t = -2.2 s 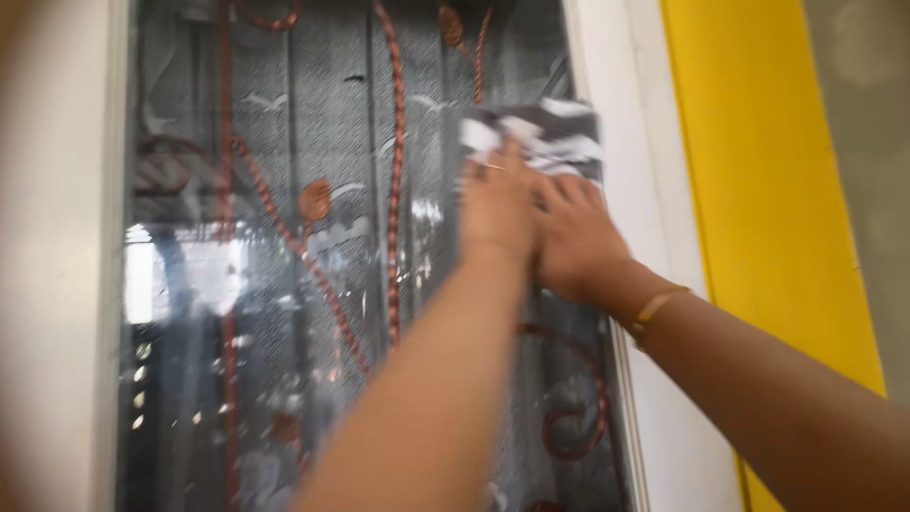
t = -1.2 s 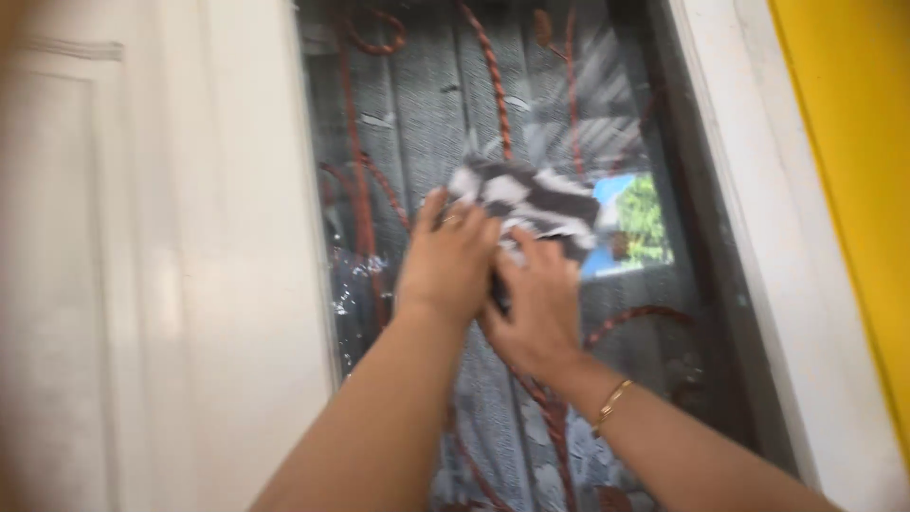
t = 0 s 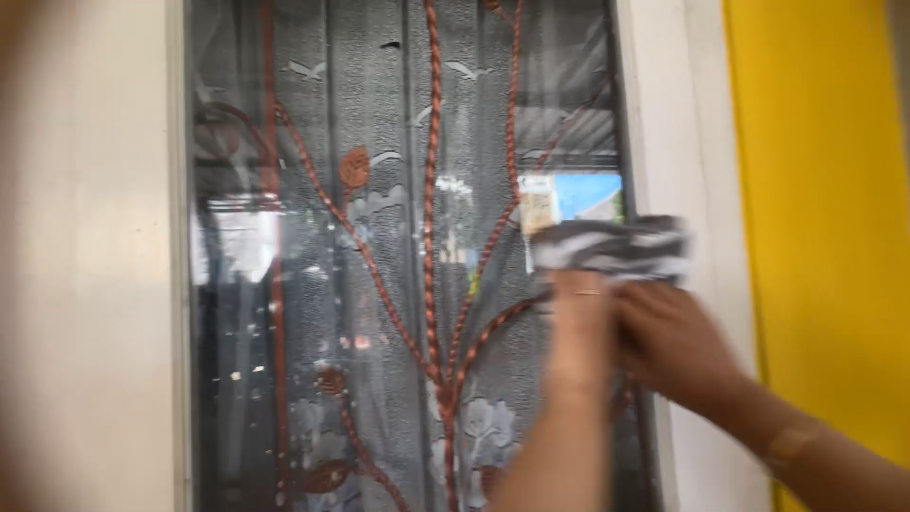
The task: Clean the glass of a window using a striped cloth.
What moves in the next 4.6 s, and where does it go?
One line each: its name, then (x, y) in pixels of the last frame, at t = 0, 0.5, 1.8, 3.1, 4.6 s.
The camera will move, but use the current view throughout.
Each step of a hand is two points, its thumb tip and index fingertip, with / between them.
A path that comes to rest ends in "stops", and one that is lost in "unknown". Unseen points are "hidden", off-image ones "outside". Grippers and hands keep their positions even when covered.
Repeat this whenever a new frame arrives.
grey and white striped cloth: (611, 256) (651, 311) (310, 316) (705, 358) (245, 447)
left hand: (586, 334)/(574, 292) (607, 349)/(625, 305) (334, 414)/(271, 353) (659, 418)/(666, 361) outside/(196, 482)
right hand: (612, 345)/(610, 316) (600, 360)/(651, 322) (318, 386)/(289, 344) (673, 438)/(692, 393) outside/(198, 501)

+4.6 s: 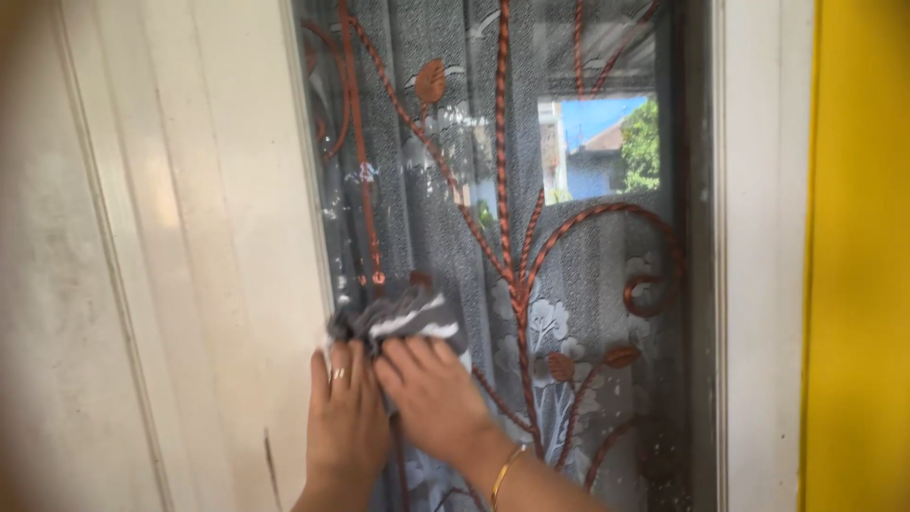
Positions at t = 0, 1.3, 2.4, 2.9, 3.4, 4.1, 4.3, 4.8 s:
grey and white striped cloth: (401, 324) (818, 346) (505, 374) (441, 403) (441, 426) (789, 429) (842, 432) (780, 463)
left hand: (391, 408)/(364, 350) (786, 397)/(773, 353) (487, 429)/(479, 389) (430, 459)/(407, 428) (434, 468)/(421, 465) (792, 489)/(763, 451) (851, 502)/(823, 449) (751, 507)/(764, 465)
right hand: (396, 398)/(384, 359) (819, 423)/(816, 366) (499, 454)/(496, 391) (439, 452)/(433, 430) (457, 466)/(455, 456) (831, 486)/(812, 466) (887, 504)/(861, 464) outside/(766, 463)

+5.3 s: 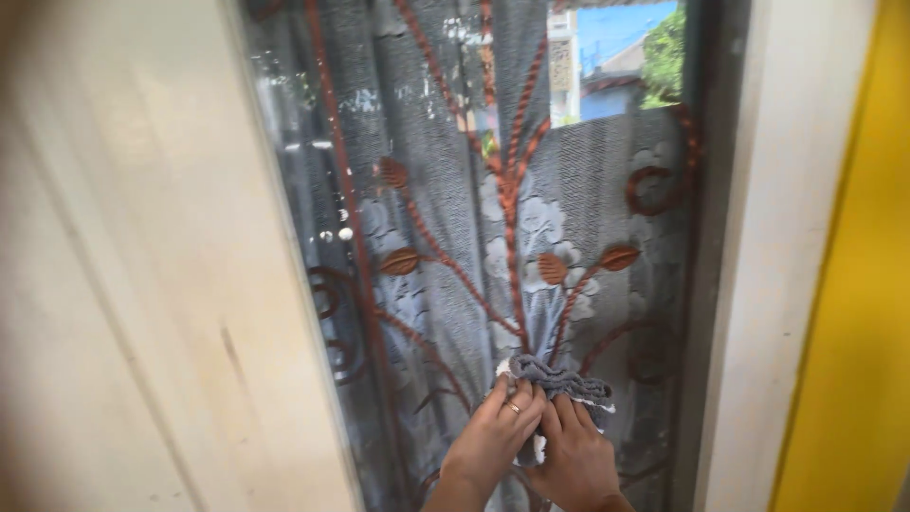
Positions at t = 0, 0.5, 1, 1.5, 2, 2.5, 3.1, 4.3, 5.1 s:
grey and white striped cloth: (552, 388) (406, 421) (421, 444) (551, 434) (754, 446) (782, 449) (478, 477) (573, 490) (771, 486)
left hand: (515, 435)/(537, 393) (377, 483)/(381, 430) (420, 497)/(399, 462) (550, 498)/(530, 457) (735, 511)/(727, 458) (734, 503)/(745, 455) outside/(447, 490) outside outside/(750, 489)
right hand: (528, 458)/(535, 391) (412, 489)/(400, 449) (433, 487)/(433, 473) (576, 482)/(571, 470) outside/(779, 483) outside/(774, 484) outside outside outside

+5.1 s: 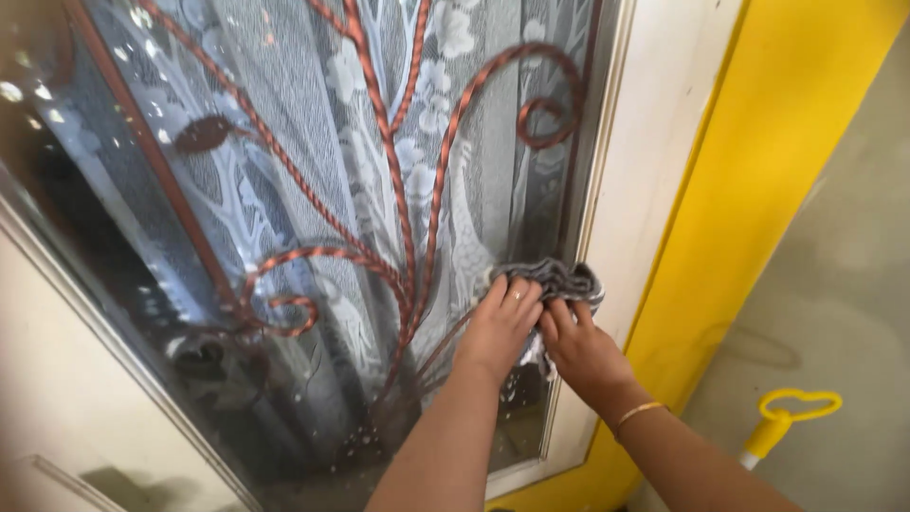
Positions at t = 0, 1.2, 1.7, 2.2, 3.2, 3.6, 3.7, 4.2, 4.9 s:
grey and white striped cloth: (545, 292) (124, 451) (191, 462) (448, 375) (470, 387) (306, 453) (262, 477) (247, 501) (383, 468)
left hand: (515, 326)/(527, 296) outside/(112, 460) outside/(176, 505) (432, 457)/(442, 425) (446, 438)/(453, 411) (303, 503)/(303, 489) outside/(263, 511) outside outside
right hand: (556, 341)/(550, 313) (148, 500)/(89, 496) (208, 505)/(196, 499) (463, 420)/(452, 406) (499, 431)/(483, 414) (344, 492)/(333, 482) outside/(280, 504) outside (399, 497)/(381, 495)

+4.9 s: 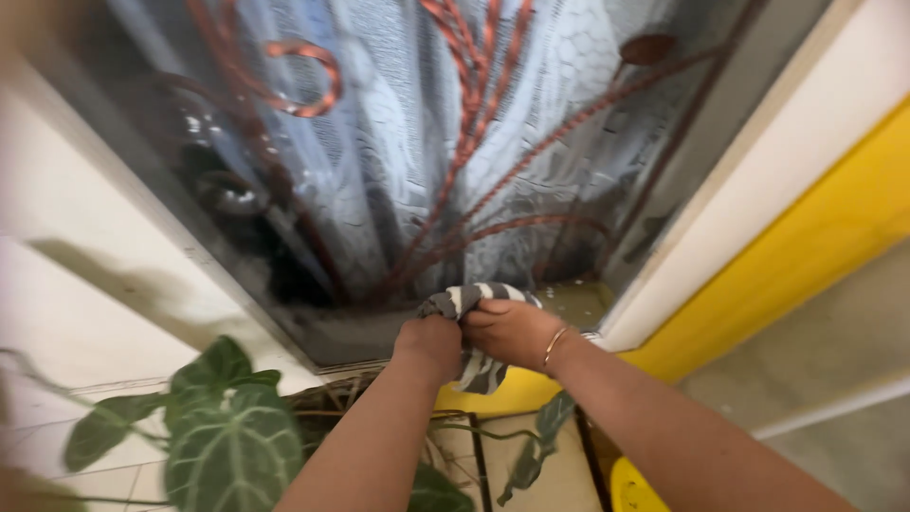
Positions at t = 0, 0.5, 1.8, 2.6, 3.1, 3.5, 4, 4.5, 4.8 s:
grey and white striped cloth: (476, 310) (564, 302) (480, 297) outside outside (767, 5) (597, 176) hidden hidden
left hand: (446, 355)/(444, 351) (528, 343)/(525, 340) (489, 410)/(476, 355) (657, 137)/outside (621, 12)/outside (655, 89)/outside (535, 202)/(533, 191) unknown
right hand: (491, 337)/(473, 331) (586, 330)/(563, 318) (497, 341)/(476, 328) outside (710, 124)/(678, 19) (714, 126)/(683, 93) (582, 237)/(570, 205) unknown

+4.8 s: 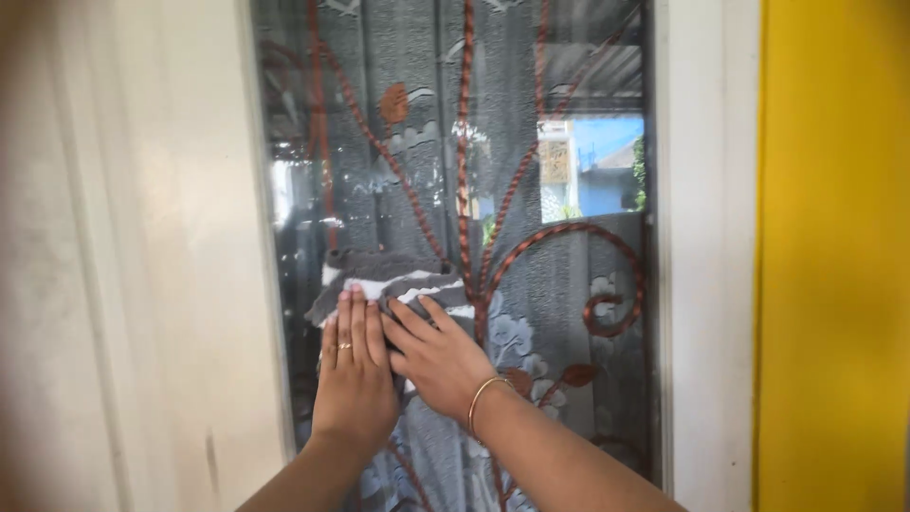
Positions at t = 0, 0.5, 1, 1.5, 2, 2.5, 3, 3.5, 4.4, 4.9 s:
grey and white striped cloth: (391, 296) (669, 252) (694, 262) (507, 216) (499, 172) (467, 62) outside outside outside (842, 143)
left hand: (388, 363)/(373, 298) (646, 314)/(659, 253) (687, 305)/(698, 282) (508, 254)/(515, 224) (494, 210)/(494, 174) (466, 95)/(464, 51) outside outside outside (812, 204)/(828, 165)
right hand: (415, 366)/(392, 342) (668, 341)/(643, 302) (665, 344)/(660, 301) (501, 297)/(496, 251) (496, 246)/(491, 212) (464, 152)/(455, 98) (384, 11)/outside outside (763, 33)/outside (804, 248)/(800, 188)

